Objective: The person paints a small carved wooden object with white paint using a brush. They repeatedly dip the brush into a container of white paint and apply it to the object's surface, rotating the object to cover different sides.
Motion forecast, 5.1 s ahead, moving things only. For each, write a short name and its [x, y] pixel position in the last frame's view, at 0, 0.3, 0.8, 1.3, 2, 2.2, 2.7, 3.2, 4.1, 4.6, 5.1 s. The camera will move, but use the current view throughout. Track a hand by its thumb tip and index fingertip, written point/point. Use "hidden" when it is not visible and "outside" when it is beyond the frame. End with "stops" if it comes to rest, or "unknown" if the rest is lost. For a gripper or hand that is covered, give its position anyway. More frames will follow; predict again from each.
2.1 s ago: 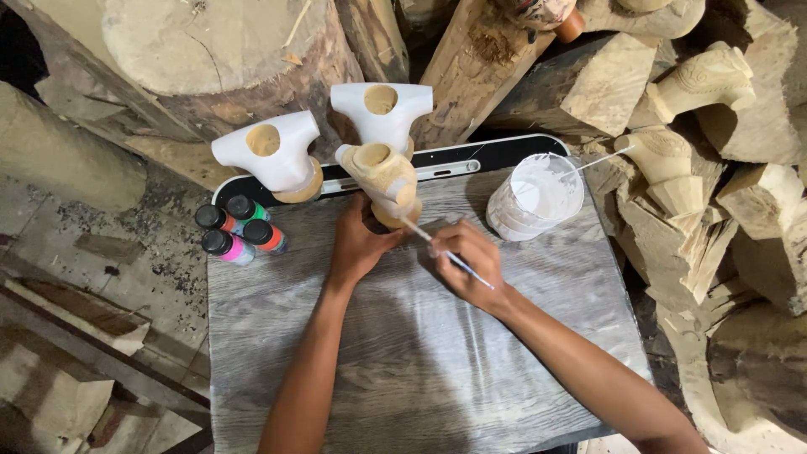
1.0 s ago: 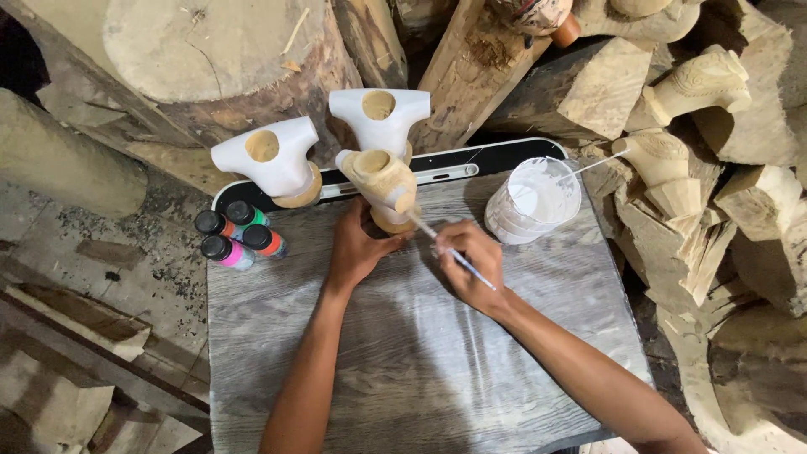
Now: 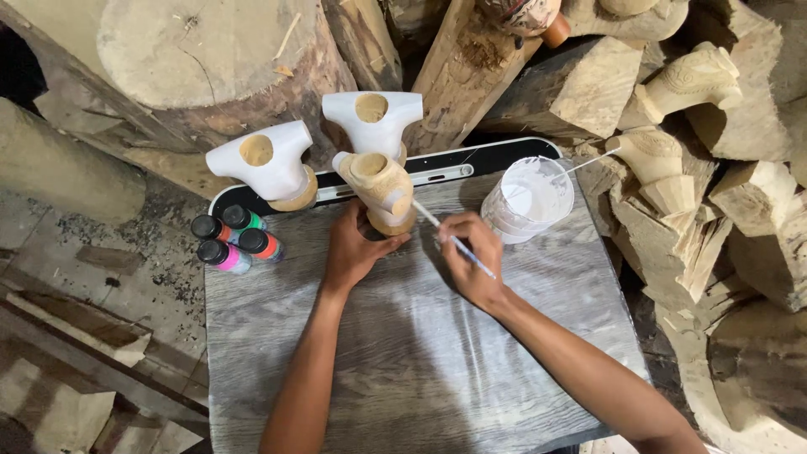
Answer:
thin white paintbrush: [453, 240] [445, 271] [452, 246] [436, 248] [455, 239] [437, 261] [433, 263] [448, 256] [454, 241] stops
right hand: [440, 233]/[444, 237] [428, 274]/[429, 271] [436, 238]/[439, 241] [429, 250]/[430, 254] [441, 235]/[444, 239] [420, 259]/[420, 259] [420, 262]/[420, 264] [433, 250]/[437, 254] [443, 233]/[445, 239] stops

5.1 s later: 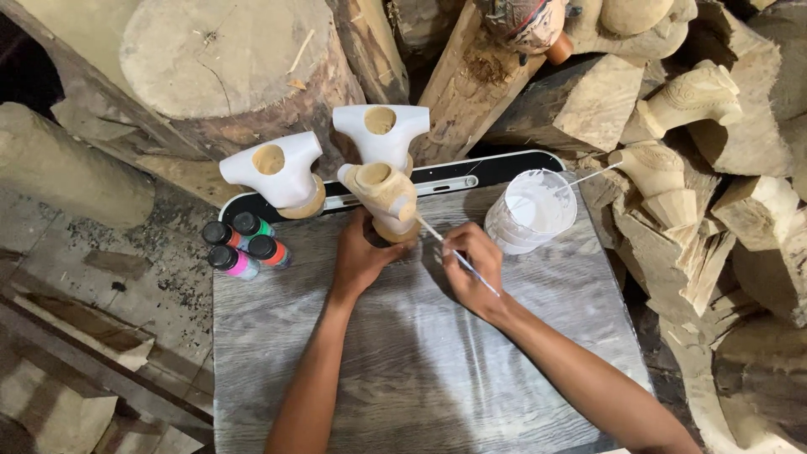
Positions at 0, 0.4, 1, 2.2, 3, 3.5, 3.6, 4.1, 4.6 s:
carved bare-wood puppet torso: [386, 199] [389, 206] [395, 214] [393, 211] [391, 205] [388, 202] stops
thin white paintbrush: [458, 256] [587, 229] [536, 194] [567, 169] [588, 190] [454, 266] [452, 262] [465, 247] [461, 249]
right hand: [444, 245]/[445, 251] [565, 222]/[580, 225] [516, 215]/[547, 224] [535, 177]/[549, 177] [564, 174]/[578, 183] [443, 263]/[449, 264] [439, 258]/[447, 260] [457, 239]/[462, 243] [453, 242]/[459, 248]

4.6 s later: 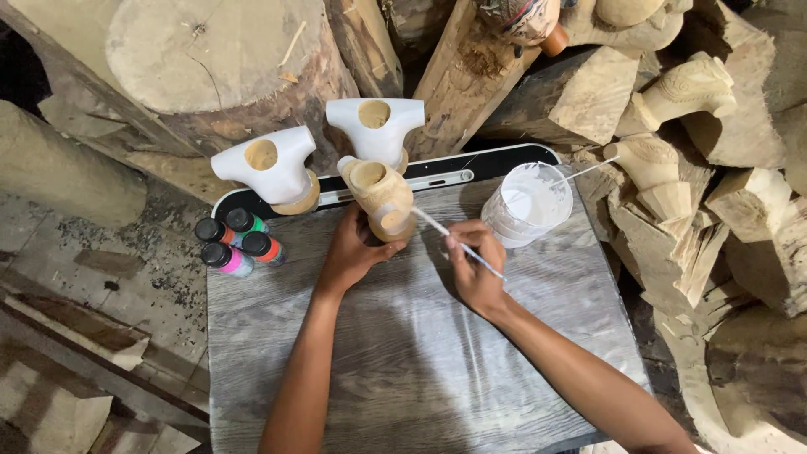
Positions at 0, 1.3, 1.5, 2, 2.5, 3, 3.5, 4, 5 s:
thin white paintbrush: [458, 243] [450, 250] [438, 263] [443, 262] [448, 254] [458, 245] [466, 239] [456, 247] [458, 248]
right hand: [450, 236]/[455, 243] [439, 245]/[445, 251] [425, 261]/[426, 260] [428, 258]/[430, 257] [435, 250]/[441, 255] [447, 238]/[452, 244] [457, 231]/[462, 237] [448, 242]/[453, 246] [447, 243]/[451, 248]

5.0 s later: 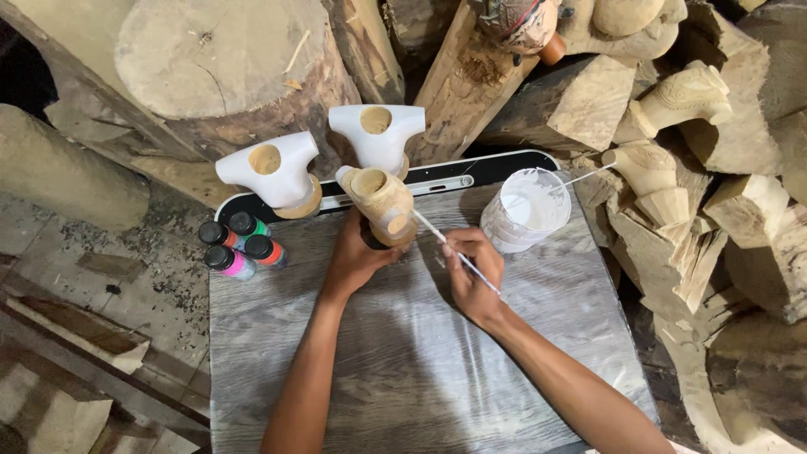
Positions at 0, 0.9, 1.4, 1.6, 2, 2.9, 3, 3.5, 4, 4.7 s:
carved bare-wood puppet torso: [381, 204] [378, 205] [379, 206] [382, 210] [371, 210] [362, 211] [363, 210] [366, 210] [373, 211] [381, 209]
thin white paintbrush: [456, 252] [452, 259] [456, 249] [451, 259] [451, 248] [443, 263] [447, 260] [448, 256] [446, 264] [458, 251]
left hand: [409, 249]/[383, 195] [411, 242]/[378, 190] [410, 253]/[387, 200] [404, 259]/[389, 207] [392, 252]/[383, 203] [386, 259]/[374, 212] [387, 260]/[377, 212] [386, 260]/[378, 215] [397, 257]/[393, 222] [417, 253]/[393, 207]
right hand: [446, 248]/[450, 252] [441, 254]/[443, 257] [445, 242]/[450, 248] [438, 251]/[443, 255] [442, 243]/[444, 248] [428, 260]/[432, 261] [436, 257]/[436, 258] [438, 253]/[441, 255] [433, 261]/[434, 259] [450, 246]/[455, 248]

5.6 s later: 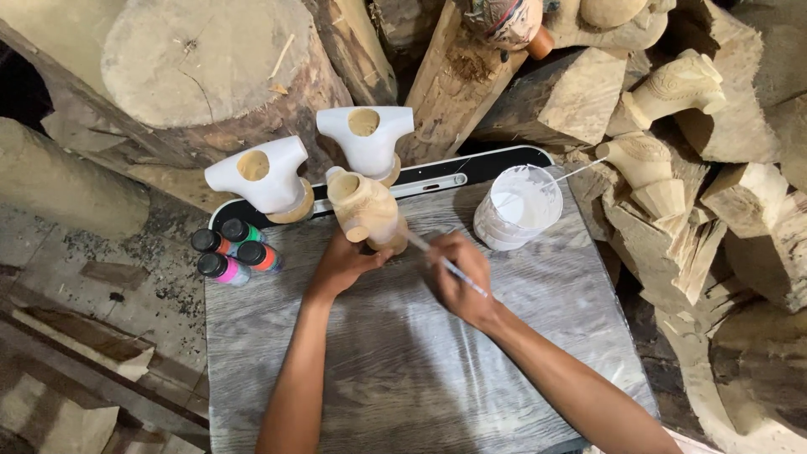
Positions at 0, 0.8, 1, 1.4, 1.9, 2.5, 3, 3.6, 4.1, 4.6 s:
carved bare-wood puppet torso: [366, 212] [376, 215] [384, 217] [383, 212] [374, 212] [376, 219] [374, 227] [391, 228] [388, 225] [382, 225]
thin white paintbrush: [443, 260] [451, 243] [450, 241] [450, 245] [444, 247] [581, 252] [531, 196] [555, 163] [561, 174] [566, 195]
left hand: [395, 256]/[386, 213] [395, 261]/[390, 216] [394, 263]/[378, 209] [386, 261]/[377, 211] [394, 260]/[376, 203] [389, 267]/[381, 210] [384, 276]/[383, 254] [394, 279]/[402, 256] [395, 276]/[402, 247] [392, 275]/[391, 249]
right hand: [432, 259]/[432, 257] [442, 236]/[445, 237] [440, 233]/[442, 231] [441, 235]/[442, 233] [431, 240]/[436, 239] [550, 238]/[554, 239] [512, 209]/[508, 205] [531, 176]/[527, 179] [527, 184]/[525, 190] [537, 207]/[528, 208]

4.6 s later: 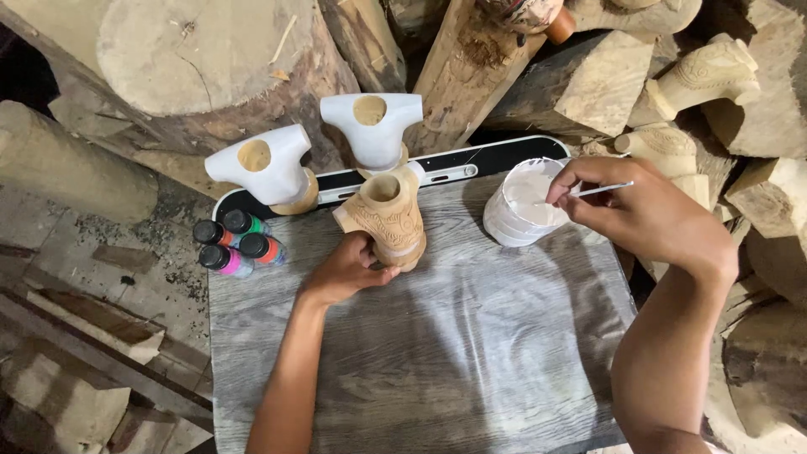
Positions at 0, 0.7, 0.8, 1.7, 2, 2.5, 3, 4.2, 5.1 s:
carved bare-wood puppet torso: [388, 218] [393, 224] [387, 227] [408, 215] [410, 215] [408, 205] [400, 203] [391, 201] [392, 203]
thin white paintbrush: [586, 193] [594, 193] [591, 192] [603, 199] [618, 177] [633, 190] [471, 279] [467, 265] [475, 260]
left hand: [399, 271]/[398, 243] [404, 270]/[393, 221] [402, 271]/[396, 230] [416, 263]/[396, 240] [419, 265]/[399, 230] [418, 260]/[397, 226] stops
right hand: [554, 206]/[545, 206] [561, 205]/[551, 208] [561, 209]/[547, 206] [568, 216]/[557, 218] [583, 195]/[577, 194] [606, 170]/[629, 178] [458, 281]/[459, 277] [455, 262]/[459, 268] [460, 253]/[466, 262]

